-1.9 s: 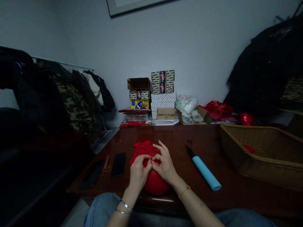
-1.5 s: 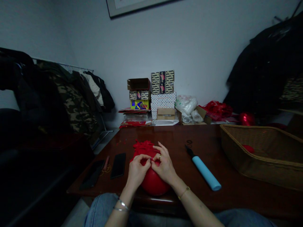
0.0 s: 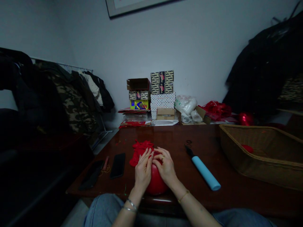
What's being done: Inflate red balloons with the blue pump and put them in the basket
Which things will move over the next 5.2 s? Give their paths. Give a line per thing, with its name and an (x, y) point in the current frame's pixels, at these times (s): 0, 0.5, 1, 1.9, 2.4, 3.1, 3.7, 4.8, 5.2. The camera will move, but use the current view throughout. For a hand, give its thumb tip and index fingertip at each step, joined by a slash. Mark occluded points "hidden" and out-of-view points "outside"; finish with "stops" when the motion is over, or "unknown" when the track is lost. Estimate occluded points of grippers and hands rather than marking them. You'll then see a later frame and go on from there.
inflated red balloon: (155, 177) (156, 176) (156, 175) (159, 156) (172, 145) (202, 136) (231, 127) (268, 136) (254, 138)
left hand: (151, 159)/(154, 152) (150, 158)/(154, 153) (150, 160)/(154, 154) (155, 161)/(164, 153) (173, 153)/(182, 147) (207, 143)/(220, 139) (241, 134)/(257, 130) (278, 143)/(280, 129) (248, 140)/(242, 126)
right hand: (154, 159)/(153, 160) (157, 156)/(156, 156) (157, 160)/(157, 154) (164, 174)/(169, 145) (180, 161)/(188, 138) (215, 153)/(230, 130) (247, 143)/(273, 121) (280, 150)/outside (265, 147)/(288, 130)

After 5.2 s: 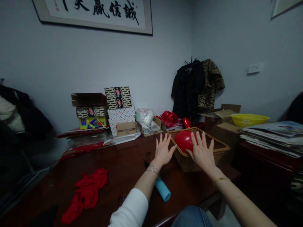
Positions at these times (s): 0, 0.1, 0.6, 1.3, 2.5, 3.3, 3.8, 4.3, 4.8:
blue hand pump: (160, 185) (160, 185) (160, 185) (160, 185) (154, 181) (137, 182) (136, 184) stops
small red balloon: hidden hidden hidden hidden (93, 183) (98, 182) (100, 187) (101, 191) (100, 189)
left hand: (176, 147)/(172, 136) (171, 150)/(167, 138) (141, 168)/(136, 154) (105, 187)/(99, 178) (95, 184)/(96, 184) (100, 178)/(102, 175) (104, 183)/(108, 179) (109, 190)/(112, 187) (111, 187)/(115, 176)
right hand: (187, 149)/(193, 134) (182, 150)/(187, 135) (152, 164)/(154, 149) (136, 181)/(136, 166) (149, 182)/(149, 170) (136, 185)/(131, 172) (136, 187)/(129, 176) (136, 190)/(127, 180) (135, 188)/(129, 177)

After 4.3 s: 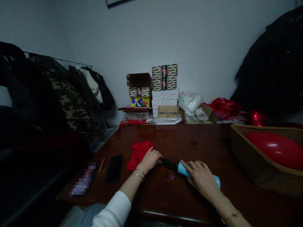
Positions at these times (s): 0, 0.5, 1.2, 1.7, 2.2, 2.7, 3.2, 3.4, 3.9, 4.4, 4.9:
blue hand pump: (189, 172) (189, 169) (185, 171) (176, 172) (175, 174) (182, 182) (177, 170) (177, 172) (183, 180) (175, 167) (185, 181)
small red balloon: (154, 159) (155, 157) (154, 153) (148, 147) (148, 147) (144, 144) (151, 141) (149, 140) (141, 139) (150, 139) (143, 137)
left hand: (161, 161)/(163, 159) (164, 159)/(168, 152) (159, 146)/(164, 148) (154, 144)/(158, 147) (154, 144)/(157, 149) (149, 138)/(153, 143) (159, 141)/(162, 148) (155, 140)/(158, 146) (148, 138)/(150, 143) (159, 141)/(160, 146) (151, 139)/(152, 143)
right hand: (191, 174)/(182, 161) (190, 172)/(183, 158) (184, 174)/(180, 159) (180, 179)/(175, 162) (181, 181)/(175, 164) (191, 192)/(185, 174) (183, 177)/(178, 164) (182, 178)/(178, 164) (191, 190)/(185, 173) (180, 174)/(176, 159) (196, 194)/(188, 175)

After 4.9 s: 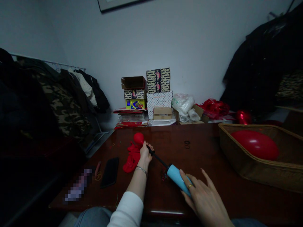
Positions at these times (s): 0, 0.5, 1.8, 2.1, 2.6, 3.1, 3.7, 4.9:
blue hand pump: (177, 177) (171, 169) (175, 174) (169, 166) (176, 177) (175, 176) (168, 169) (167, 169)
small red balloon: (139, 139) (144, 140) (143, 142) (147, 143) (140, 143) (141, 143) (142, 144) (142, 147)
left hand: (146, 140)/(147, 144) (151, 142)/(153, 146) (149, 142)/(151, 146) (153, 143)/(155, 148) (146, 142)/(148, 146) (147, 143)/(149, 147) (149, 145)/(150, 149) (149, 145)/(152, 150)
right hand: (186, 187)/(179, 171) (177, 177)/(173, 163) (183, 183)/(177, 168) (174, 173)/(171, 161) (184, 187)/(178, 172) (184, 187)/(177, 171) (174, 178)/(170, 163) (172, 176)/(168, 162)

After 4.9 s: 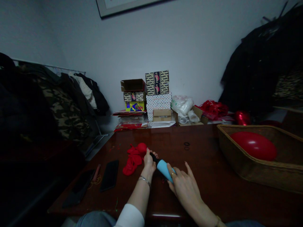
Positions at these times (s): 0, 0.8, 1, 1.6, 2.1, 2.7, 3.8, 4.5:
blue hand pump: (166, 171) (174, 180) (169, 175) (171, 178) (173, 180) (166, 174) (166, 173) (177, 184)
small red balloon: (142, 149) (138, 148) (140, 148) (137, 148) (139, 147) (141, 149) (143, 151) (136, 147)
left hand: (148, 147)/(151, 152) (144, 147)/(146, 151) (147, 149)/(150, 152) (144, 146)/(146, 151) (146, 147)/(147, 151) (148, 149)/(150, 153) (151, 150)/(152, 155) (142, 147)/(143, 150)
right hand: (171, 178)/(167, 164) (184, 191)/(176, 175) (176, 184)/(170, 169) (181, 189)/(174, 173) (183, 192)/(176, 174) (173, 183)/(168, 168) (172, 182)/(168, 167) (186, 197)/(179, 178)

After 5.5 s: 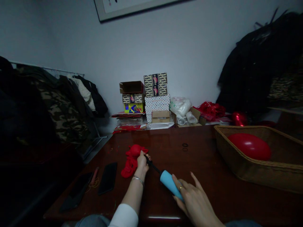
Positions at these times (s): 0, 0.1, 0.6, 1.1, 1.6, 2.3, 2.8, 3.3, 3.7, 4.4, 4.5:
blue hand pump: (170, 182) (173, 186) (170, 182) (163, 176) (176, 189) (162, 174) (164, 174) (165, 177) (178, 189) (163, 174) (163, 175)
left hand: (143, 149)/(144, 154) (141, 149)/(143, 153) (145, 151)/(147, 155) (147, 153)/(149, 157) (142, 150)/(143, 153) (146, 151)/(149, 156) (146, 150)/(150, 152) (144, 150)/(145, 155) (143, 150)/(144, 153) (148, 153)/(150, 157) (148, 153)/(149, 156)
right hand: (179, 194)/(172, 176) (182, 198)/(175, 179) (178, 193)/(171, 175) (169, 185)/(165, 170) (186, 203)/(178, 182) (168, 182)/(164, 168) (169, 182)/(167, 167) (172, 188)/(167, 171) (188, 203)/(180, 182) (169, 182)/(165, 168) (169, 183)/(165, 168)

